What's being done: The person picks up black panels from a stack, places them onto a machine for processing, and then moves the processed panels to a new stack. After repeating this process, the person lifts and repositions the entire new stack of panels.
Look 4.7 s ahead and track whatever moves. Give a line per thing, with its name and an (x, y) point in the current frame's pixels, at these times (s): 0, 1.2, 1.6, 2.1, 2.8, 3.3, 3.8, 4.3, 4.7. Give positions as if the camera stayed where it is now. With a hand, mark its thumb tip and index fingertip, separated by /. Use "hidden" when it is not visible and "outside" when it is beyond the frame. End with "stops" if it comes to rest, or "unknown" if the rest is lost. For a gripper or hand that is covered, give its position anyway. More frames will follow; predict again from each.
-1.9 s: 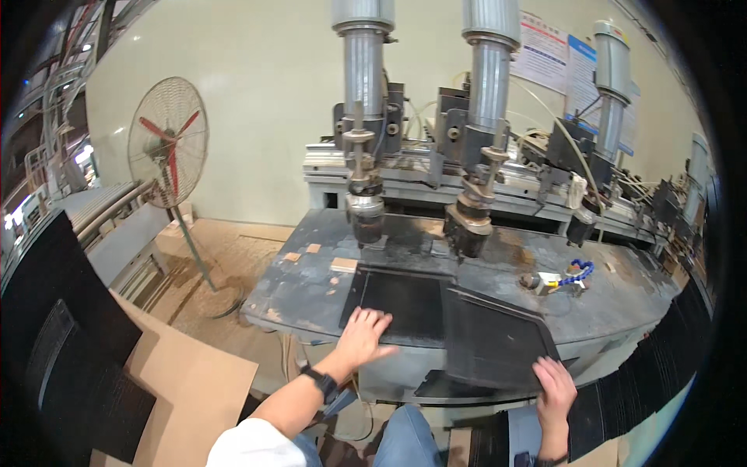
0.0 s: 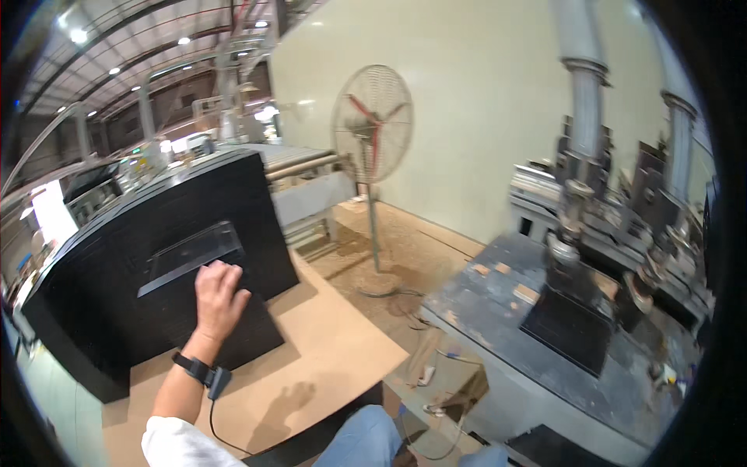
black panel: (568, 329) (390, 397) (175, 256) (206, 254) (206, 254) (206, 254) hidden hidden hidden
black panel: hidden (567, 324) (557, 320) (568, 330) (565, 330) (403, 401) (171, 257) (197, 246) (197, 246)
black panel: hidden hidden hidden hidden hidden (578, 331) (560, 322) (573, 329) (573, 329)
left hand: (245, 295)/(236, 271) (324, 395)/(333, 395) (158, 295)/(158, 279) (198, 275)/(187, 253) (541, 369)/(542, 335) (344, 396)/(351, 395) (146, 296)/(145, 279) (197, 268)/(185, 243) (517, 353)/(530, 330)
right hand: outside (574, 371)/(580, 354) (584, 364)/(591, 345) unknown

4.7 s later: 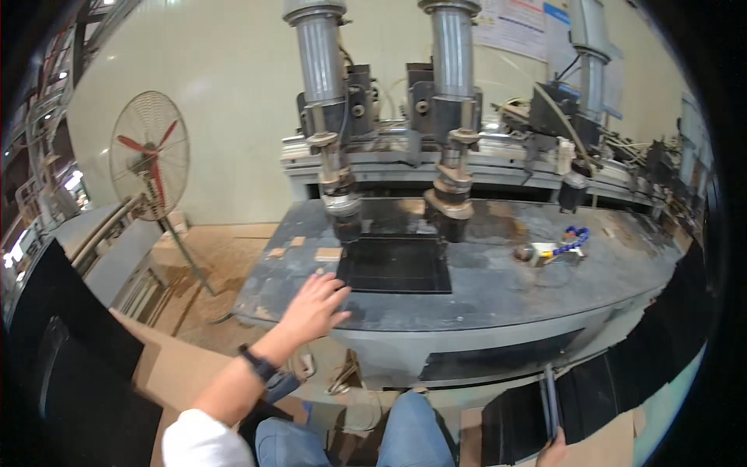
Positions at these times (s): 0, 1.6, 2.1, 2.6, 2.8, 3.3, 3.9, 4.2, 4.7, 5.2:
black panel: (394, 265) (42, 358) (44, 362) (44, 362) (44, 362) hidden hidden hidden hidden hidden
black panel: (550, 405) (394, 266) (394, 266) (370, 336) (302, 402) hidden (41, 354) stops
black panel: hidden hidden (539, 411) (474, 302) (420, 284) (394, 260) (390, 265) (390, 265) (391, 264) (305, 409)
black panel: hidden hidden hidden hidden hidden hidden hidden (538, 414) (519, 311) (392, 274)
left hand: (347, 315)/(347, 289) (50, 385)/(38, 373) (363, 319)/(362, 288) (347, 365)/(356, 349) (269, 410)/(280, 403) unknown
right hand: (552, 435)/(557, 428) (519, 393)/(541, 383) (540, 441)/(546, 429) (514, 336)/(504, 322) (451, 312)/(444, 296) (424, 291)/(421, 272) (505, 446)/(523, 431) (533, 445)/(541, 434) (568, 365)/(566, 344) (423, 306)/(426, 284)

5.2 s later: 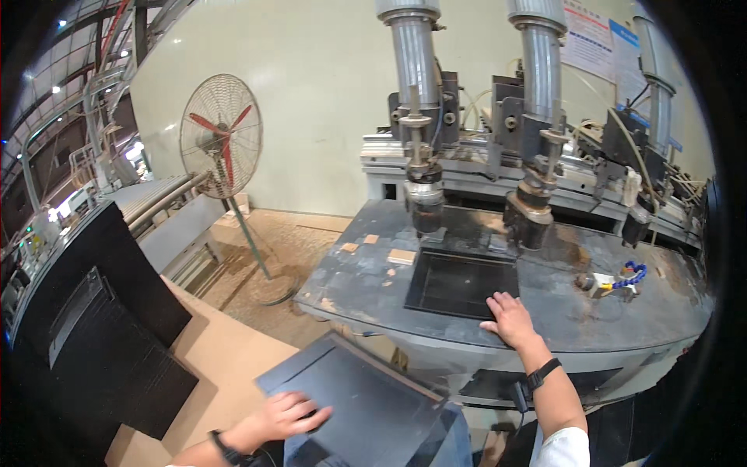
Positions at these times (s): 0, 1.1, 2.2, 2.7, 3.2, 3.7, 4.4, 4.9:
black panel: (356, 403) (78, 294) (72, 311) hidden hidden hidden hidden hidden
black panel: (462, 285) (468, 282) (333, 394) (55, 309) (74, 302) (74, 302) (74, 302) hidden
black panel: hidden hidden (478, 293) (457, 273) (464, 278) (458, 275) (302, 395) (62, 297)
black panel: hidden hidden hidden hidden hidden (586, 440) (473, 285) (455, 273)
left hand: (311, 415)/(331, 412) (77, 317)/(65, 301) (289, 405)/(303, 399) (61, 338)/(55, 322) (87, 314)/(72, 293) (455, 319)/(450, 288) (257, 404)/(266, 403) (55, 325)/(48, 309)

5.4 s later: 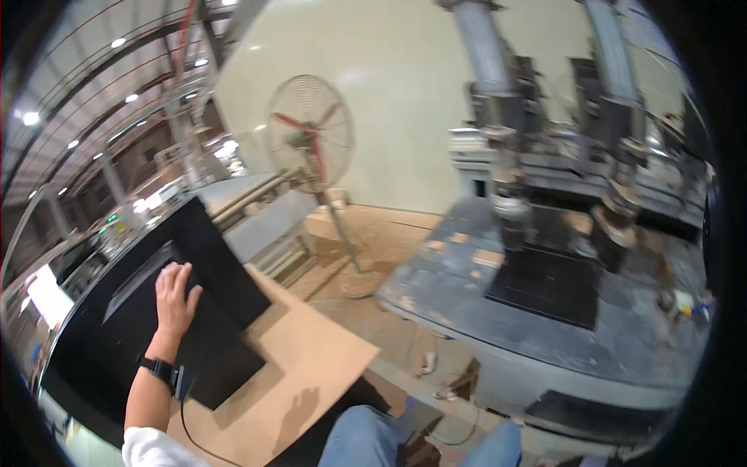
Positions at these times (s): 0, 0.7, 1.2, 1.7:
black panel: (545, 286) (536, 300) (274, 361) (139, 278)
black panel: hidden (666, 397) (551, 285) (544, 282)
left hand: (198, 292)/(187, 266) (523, 354)/(522, 311) (240, 375)/(246, 379) (138, 300)/(131, 289)

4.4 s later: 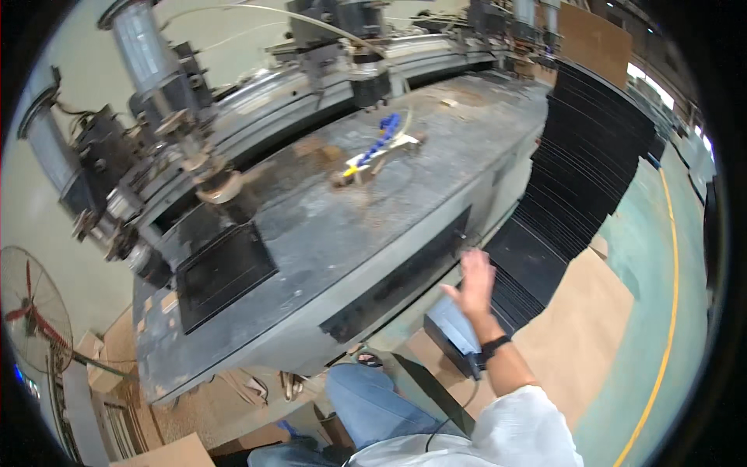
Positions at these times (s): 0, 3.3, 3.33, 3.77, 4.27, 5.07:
black panel: hidden (231, 275) (226, 279) (196, 299) (202, 290) (242, 388)
right hand: (446, 290)/(467, 258) (302, 264)/(286, 248) (292, 265)/(279, 249) (283, 275)/(260, 252) (505, 293)/(522, 278) (332, 286)/(306, 282)

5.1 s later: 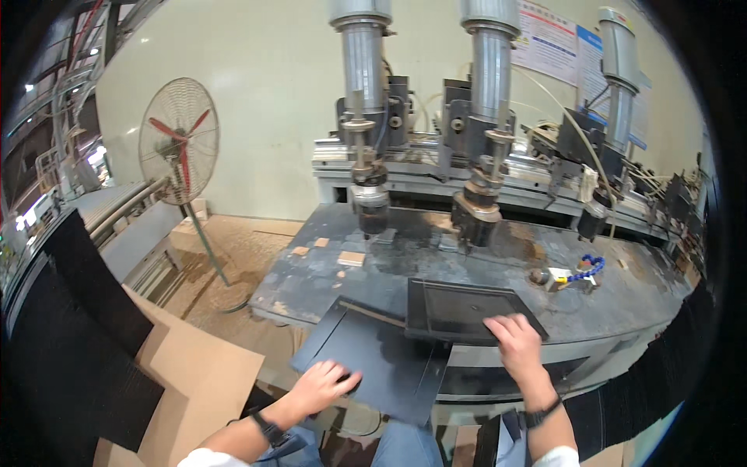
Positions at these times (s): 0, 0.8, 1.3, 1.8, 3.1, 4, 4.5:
black panel: (376, 360) hidden (18, 294) (16, 299) (25, 291) (32, 274) (33, 262)
black panel: (473, 312) (411, 265) (403, 275) (403, 275) hidden hidden hidden
stack of black panels: (82, 374) (82, 374) (82, 374) (82, 374) (63, 354) (80, 345) (88, 343)
right hand: (501, 336)/(491, 322) (437, 298)/(438, 286) (343, 302)/(333, 267) unknown

